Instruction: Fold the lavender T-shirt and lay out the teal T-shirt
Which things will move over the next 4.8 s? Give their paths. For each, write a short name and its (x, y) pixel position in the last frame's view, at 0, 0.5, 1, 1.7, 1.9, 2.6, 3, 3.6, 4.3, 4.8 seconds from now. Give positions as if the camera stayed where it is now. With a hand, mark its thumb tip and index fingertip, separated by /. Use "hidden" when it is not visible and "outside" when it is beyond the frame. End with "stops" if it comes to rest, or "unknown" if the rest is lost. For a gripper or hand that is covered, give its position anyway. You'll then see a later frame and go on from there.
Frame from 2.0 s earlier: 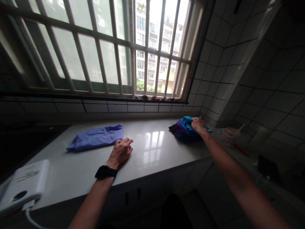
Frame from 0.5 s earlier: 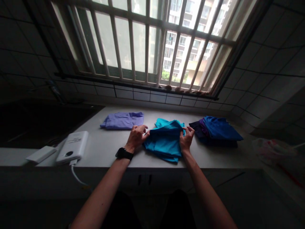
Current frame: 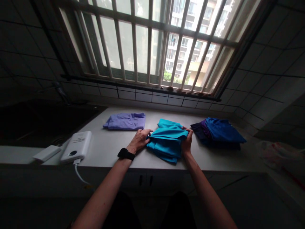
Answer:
teal T-shirt: (168, 140) (167, 140) (167, 140) (164, 136) (164, 136) (164, 134) (165, 132) (160, 133) (164, 140) (163, 138)
left hand: (149, 139)/(154, 133) (154, 142)/(153, 134) (149, 141)/(153, 135) (145, 132)/(148, 125) (146, 133)/(148, 126) (148, 137)/(154, 129) (153, 133)/(148, 119) (145, 130)/(145, 123) (153, 138)/(152, 129) (155, 136)/(156, 133)
right hand: (183, 132)/(185, 131) (179, 133)/(180, 128) (175, 135)/(176, 140) (182, 130)/(180, 137) (185, 132)/(182, 131) (178, 131)/(175, 135) (187, 131)/(190, 125) (180, 135)/(178, 131) (180, 130)/(179, 128) (168, 139)/(167, 133)

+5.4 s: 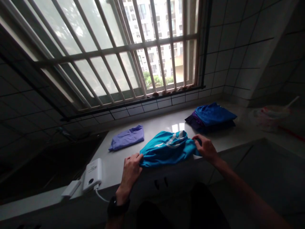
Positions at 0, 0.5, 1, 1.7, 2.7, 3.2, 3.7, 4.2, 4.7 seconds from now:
teal T-shirt: (168, 149) (168, 159) (183, 180) (169, 194) (171, 182) (168, 171) (172, 164) stops
left hand: (136, 168)/(143, 163) (158, 167)/(153, 149) (173, 185)/(170, 164) (170, 168)/(169, 165) (153, 161)/(151, 162) (131, 153)/(123, 153) (151, 147)/(145, 138) (163, 158)/(156, 154) (149, 139)/(151, 142)
right hand: (195, 141)/(191, 141) (181, 157)/(178, 155) (179, 158)/(182, 163) (170, 186)/(165, 172) (183, 167)/(179, 164) (190, 140)/(189, 142) (181, 143)/(178, 144) unknown

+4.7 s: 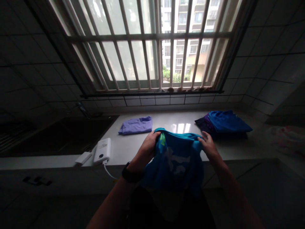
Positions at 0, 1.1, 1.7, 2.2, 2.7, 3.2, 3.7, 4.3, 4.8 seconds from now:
teal T-shirt: (176, 160) (177, 162) (170, 151) (169, 150) (170, 150) (170, 151) (168, 151) stops
left hand: (161, 132)/(162, 135) (147, 145)/(151, 150) (162, 141)/(162, 135) (158, 139)/(157, 134) (158, 138)/(157, 133) (158, 138)/(157, 133) (159, 139)/(159, 134) (131, 153)/(127, 151) (125, 142)/(121, 140)
right hand: (198, 136)/(199, 130) (200, 127)/(198, 130) (179, 139)/(181, 132) (184, 139)/(188, 134) (192, 137)/(192, 130) (222, 136)/(218, 133) (173, 136)/(174, 130) (175, 135)/(178, 130) (175, 135)/(177, 130)

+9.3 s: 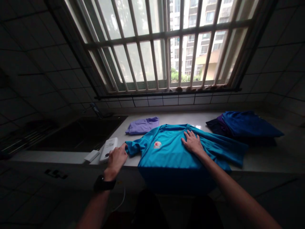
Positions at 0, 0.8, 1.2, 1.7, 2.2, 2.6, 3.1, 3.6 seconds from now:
left hand: (123, 152)/(128, 148) (168, 142)/(167, 135) (167, 141)/(166, 134) (168, 141)/(167, 134) (168, 141)/(167, 134) (168, 141)/(167, 134) (168, 141)/(167, 134) (168, 142)/(167, 136)
right hand: (182, 138)/(184, 132) (182, 137)/(187, 130) (184, 136)/(184, 130) (222, 138)/(222, 138) (207, 119)/(202, 121) (189, 148)/(187, 139) (182, 148)/(179, 140) (187, 147)/(184, 139)

